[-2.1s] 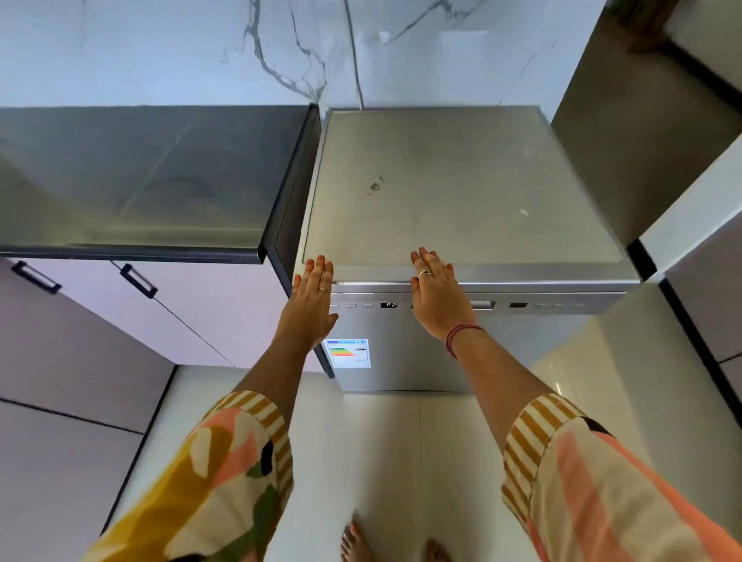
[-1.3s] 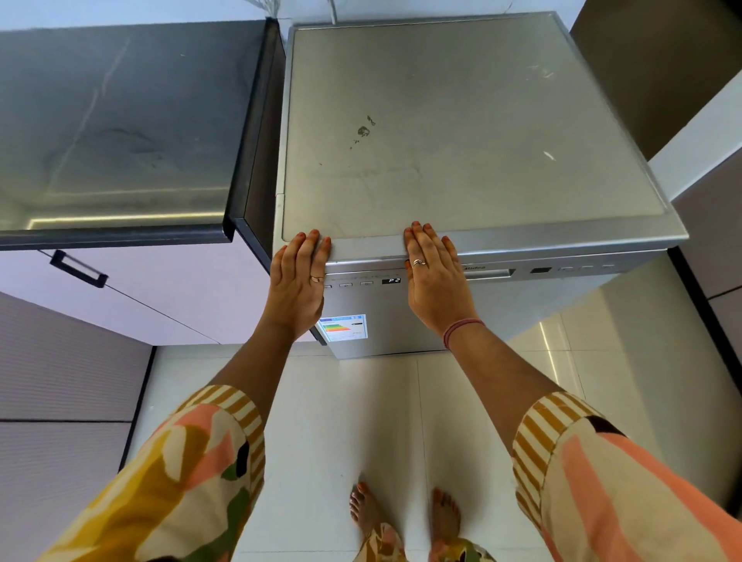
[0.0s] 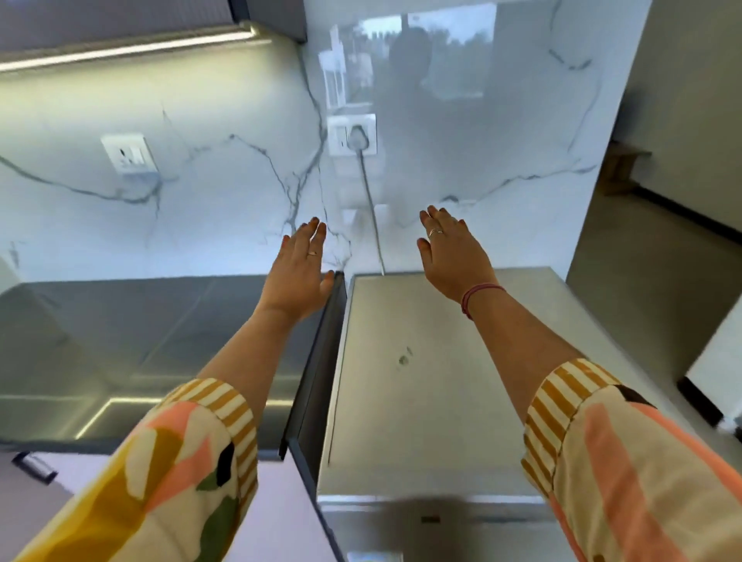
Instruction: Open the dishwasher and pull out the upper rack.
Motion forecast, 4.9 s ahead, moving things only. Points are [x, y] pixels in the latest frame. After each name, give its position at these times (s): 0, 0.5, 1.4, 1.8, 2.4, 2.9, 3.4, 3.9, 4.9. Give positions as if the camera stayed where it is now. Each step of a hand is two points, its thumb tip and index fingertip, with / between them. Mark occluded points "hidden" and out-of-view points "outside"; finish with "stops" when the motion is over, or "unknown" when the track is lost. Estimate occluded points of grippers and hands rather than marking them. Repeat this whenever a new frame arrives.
silver dishwasher door: [452, 535] [452, 535] [452, 535] [452, 535] [452, 535] [452, 535] [517, 560] [515, 550] outside
left hand: [329, 265]/[317, 219] [352, 197]/[337, 160] [341, 156]/[340, 123] [361, 193]/[352, 158] [416, 354]/[391, 316] [469, 522]/[474, 524] [468, 490]/[489, 501] [477, 493]/[495, 498] outside
right hand: [425, 234]/[426, 205] [412, 175]/[413, 154] [413, 167]/[416, 151] [425, 193]/[428, 175] [478, 347]/[481, 332] [543, 521]/[530, 523] [536, 504]/[508, 504] [521, 504]/[506, 501] outside

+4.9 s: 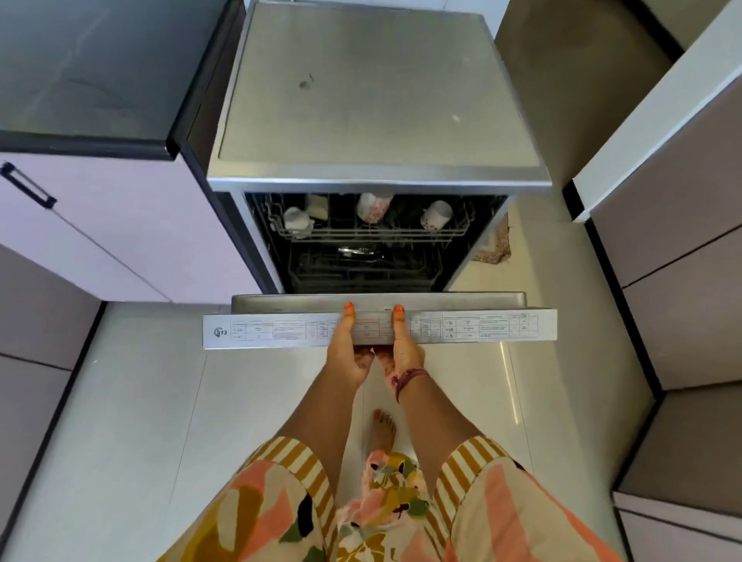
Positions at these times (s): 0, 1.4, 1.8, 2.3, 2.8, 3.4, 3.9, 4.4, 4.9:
silver dishwasher door: [380, 319] [368, 427] [365, 426] [367, 412] stops
gray wire upper rack: [369, 218] [369, 218] [369, 218] [369, 218] [369, 218] [369, 218] [369, 218] [369, 219] [370, 242]
left hand: [358, 304]/[364, 322] [354, 506]/[344, 514] [352, 506]/[344, 512] [351, 511]/[351, 514] [323, 488]/[329, 487] [319, 383]/[324, 383] [358, 264]/[347, 249] [353, 238]/[344, 232] [350, 300]/[346, 304]
right hand: [391, 307]/[383, 323] [384, 507]/[382, 510] [371, 501]/[373, 508] [377, 510]/[378, 513] [374, 478]/[381, 472] [389, 364]/[393, 360] [389, 262]/[394, 243] [393, 242]/[387, 227] [400, 299]/[393, 297]

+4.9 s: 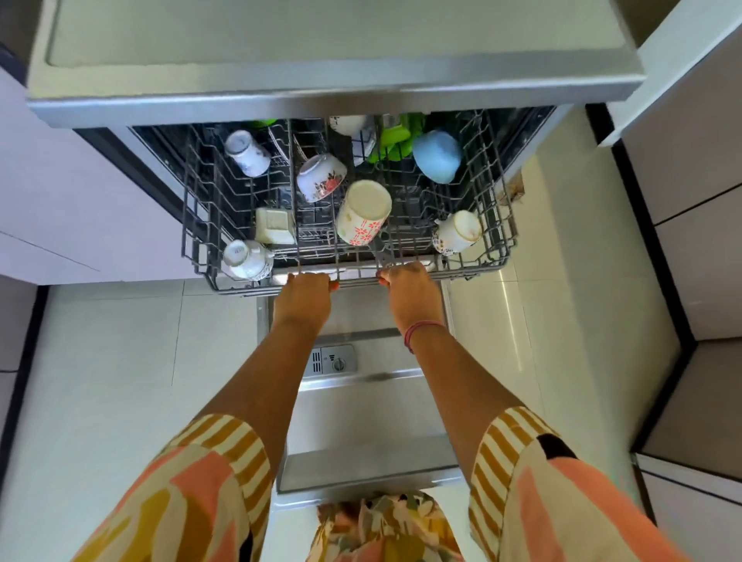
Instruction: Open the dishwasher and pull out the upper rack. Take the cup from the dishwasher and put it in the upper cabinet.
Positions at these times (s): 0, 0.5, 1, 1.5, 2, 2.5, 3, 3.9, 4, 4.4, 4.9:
gray wire upper rack: [348, 197] [359, 243] [358, 285] [360, 312] [360, 300] stops
white cup with dark patterned band: [246, 260] [246, 260] [246, 260] [246, 260] [258, 336] [270, 412] [283, 376] [247, 329] [247, 327] [188, 345] outside
white cup with blue flowers: [247, 153] [247, 153] [247, 153] [247, 153] [247, 153] [247, 153] [247, 153] [227, 285] [226, 281] [162, 294] hidden
left hand: [326, 283]/[322, 287] [330, 356]/[329, 355] [331, 427]/[334, 418] [337, 468]/[340, 458] [284, 432]/[267, 400] [267, 439]/[252, 396] [293, 422]/[277, 378] [264, 342]/[229, 318] [265, 342]/[230, 317] [181, 388]/[150, 341] unknown
right hand: [396, 277]/[386, 273] [408, 347]/[396, 337] [415, 425]/[401, 408] [412, 460]/[409, 442] [405, 454]/[410, 444] [347, 448]/[348, 431] [254, 441]/[276, 372] [237, 299]/[254, 267] [234, 295]/[253, 265] [182, 307]/[212, 272] unknown

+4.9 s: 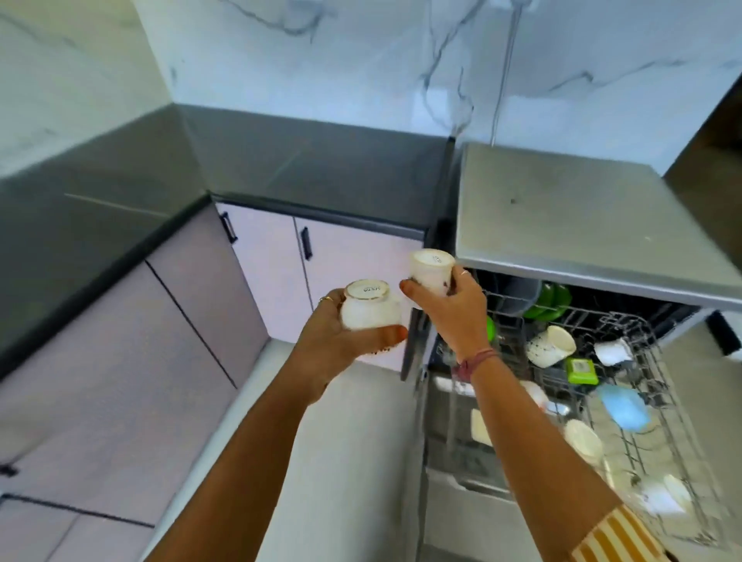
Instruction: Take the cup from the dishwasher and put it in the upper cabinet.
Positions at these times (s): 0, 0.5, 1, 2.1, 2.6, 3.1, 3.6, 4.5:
white cup with dark patterned band: [370, 311] [164, 159] outside outside outside outside outside outside
white cup with blue flowers: [431, 273] [321, 156] outside outside outside outside outside outside
left hand: [403, 333]/[372, 291] [240, 185]/[236, 157] outside outside outside outside outside outside
right hand: [405, 283]/[427, 269] [284, 153]/[310, 143] outside outside outside outside outside outside

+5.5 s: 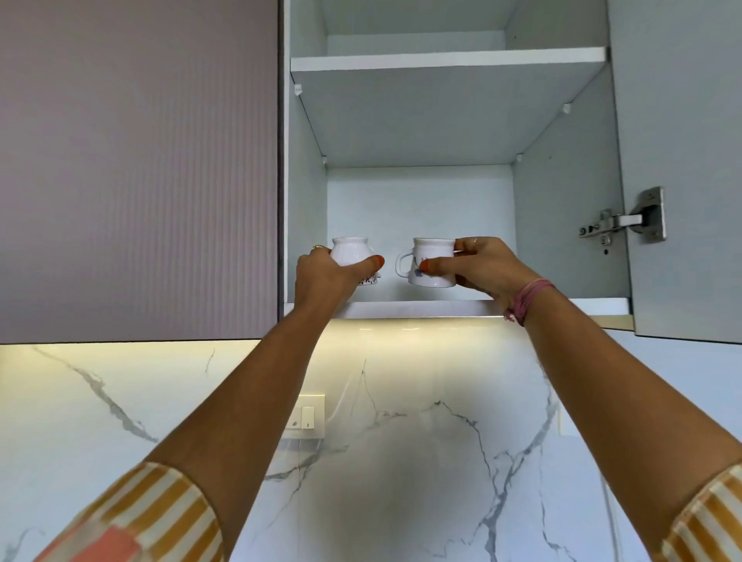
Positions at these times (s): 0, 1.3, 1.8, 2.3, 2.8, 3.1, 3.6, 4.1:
white cup with dark patterned band: [352, 258] [339, 276] [345, 282] stops
white cup with blue flowers: [431, 262] [410, 278] stops
left hand: [378, 255]/[339, 256] [360, 282]/[311, 252] [376, 443]/[345, 381] unknown
right hand: [422, 271]/[432, 261] [408, 290]/[433, 270] [488, 460]/[492, 423] unknown

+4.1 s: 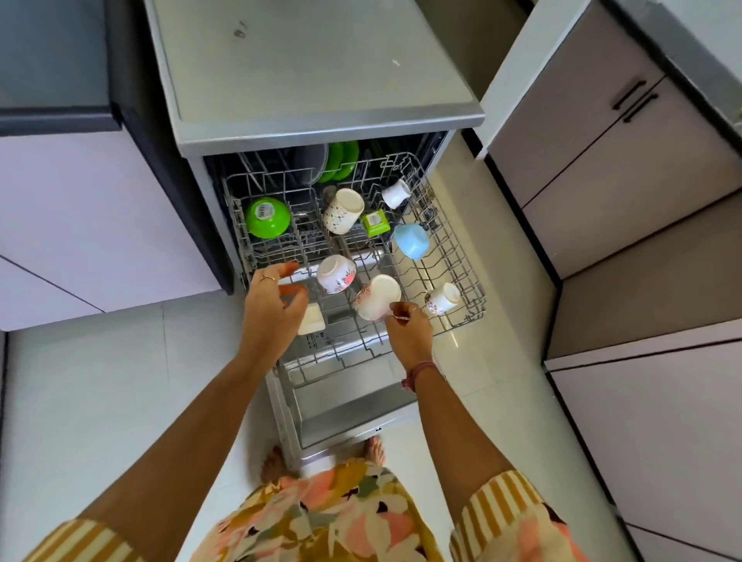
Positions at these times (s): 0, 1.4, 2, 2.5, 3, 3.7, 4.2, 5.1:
white cup with tan base ring: [442, 299] [419, 257] [379, 236] [371, 234] [309, 251] hidden hidden hidden
small white flared cup: [395, 193] [395, 193] [390, 197] [382, 175] [356, 180] hidden hidden hidden
left hand: [302, 286]/[297, 265] [446, 277]/[412, 236] [400, 240]/[374, 219] [394, 238]/[361, 216] [346, 255]/[295, 232] unknown
right hand: [389, 318]/[391, 306] [423, 265]/[407, 234] [400, 195]/[391, 177] [378, 182]/[392, 164] [345, 190]/[362, 161] unknown

